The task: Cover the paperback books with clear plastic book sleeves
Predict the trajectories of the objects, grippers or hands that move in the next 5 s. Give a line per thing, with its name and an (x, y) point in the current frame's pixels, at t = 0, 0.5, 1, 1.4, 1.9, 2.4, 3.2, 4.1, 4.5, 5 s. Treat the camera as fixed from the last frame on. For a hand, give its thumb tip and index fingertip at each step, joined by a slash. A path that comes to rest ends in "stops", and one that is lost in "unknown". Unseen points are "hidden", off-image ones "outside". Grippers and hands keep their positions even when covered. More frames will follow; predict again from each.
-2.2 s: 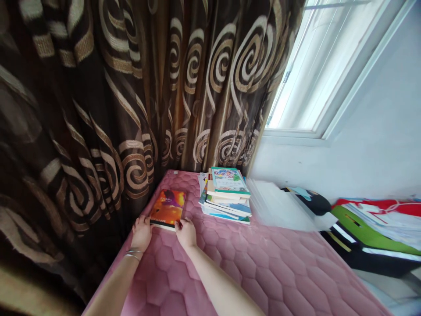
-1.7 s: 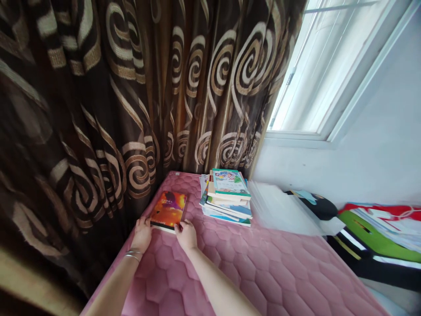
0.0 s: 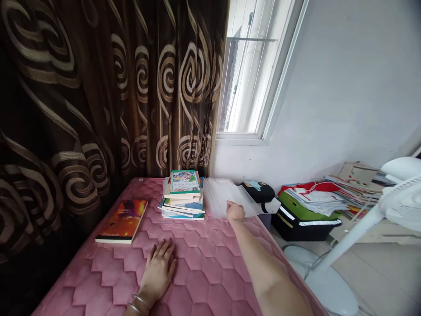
clear plastic book sleeve: (227, 198) (199, 270) (192, 290) (190, 286) (178, 279) (179, 285) (179, 279) (166, 276) stops
left hand: (172, 259)/(176, 245) (162, 250)/(168, 245) outside/(216, 304) (201, 314)/(213, 308) (137, 305)/(136, 306) (146, 308)/(144, 288) (165, 276)/(165, 255) (148, 270)/(154, 257) stops
right hand: (230, 203)/(227, 201) (201, 298)/(188, 296) (217, 266)/(214, 272) (216, 263)/(210, 274) (209, 269)/(212, 283) (226, 275)/(227, 288) (233, 273)/(233, 277) (202, 207)/(202, 209) (196, 187)/(197, 190) (194, 193)/(194, 198)

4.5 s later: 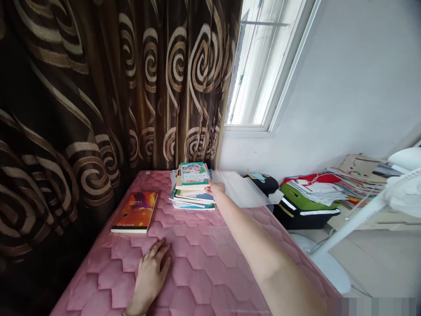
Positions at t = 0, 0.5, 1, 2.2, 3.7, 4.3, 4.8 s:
green illustrated paperback: (195, 174) (196, 179) (195, 187) (229, 263) stops
left hand: (166, 257)/(170, 245) (166, 258)/(170, 246) (167, 258)/(170, 246) (169, 257)/(171, 246) (209, 306)/(212, 287) (211, 306)/(213, 290) (211, 306)/(215, 292)
right hand: (208, 178)/(209, 181) (206, 184)/(206, 189) (204, 190)/(204, 193) (245, 273)/(246, 279) (249, 277)/(257, 288) stops

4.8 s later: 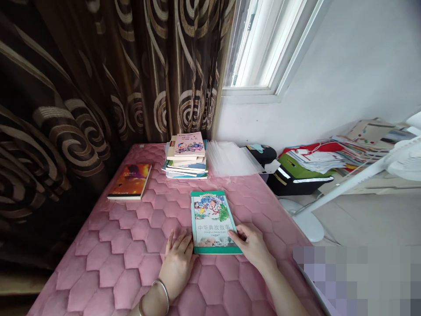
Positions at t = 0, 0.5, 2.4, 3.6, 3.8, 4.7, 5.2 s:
clear plastic book sleeve: (175, 221) (175, 221) (179, 221) (173, 221) (172, 220) (190, 190) (189, 190)
green illustrated paperback: (214, 220) (213, 221) hidden (207, 235) (205, 235) (192, 219) (192, 219)
left hand: (193, 251)/(198, 242) (193, 252)/(198, 242) (146, 226)/(148, 230) (145, 215)/(148, 217) (145, 211)/(147, 213) (174, 165)/(175, 167) (175, 175)/(177, 169)

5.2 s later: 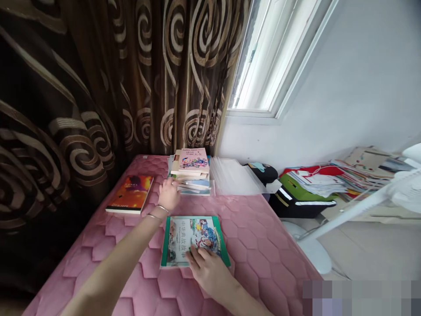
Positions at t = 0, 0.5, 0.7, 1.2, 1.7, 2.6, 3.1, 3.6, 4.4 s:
left hand: (179, 191)/(181, 184) (175, 269)/(184, 250) (175, 267)/(184, 250) (175, 266)/(184, 252) (176, 269)/(183, 253) (169, 219)/(168, 223) (166, 197)/(166, 203) unknown
right hand: (191, 265)/(186, 253) (217, 264)/(209, 254) (218, 267)/(210, 254) (218, 264)/(211, 254) (218, 263)/(211, 257) (210, 227)/(200, 218) (180, 229)/(177, 214) (182, 228)/(179, 214) (180, 234)/(177, 221)

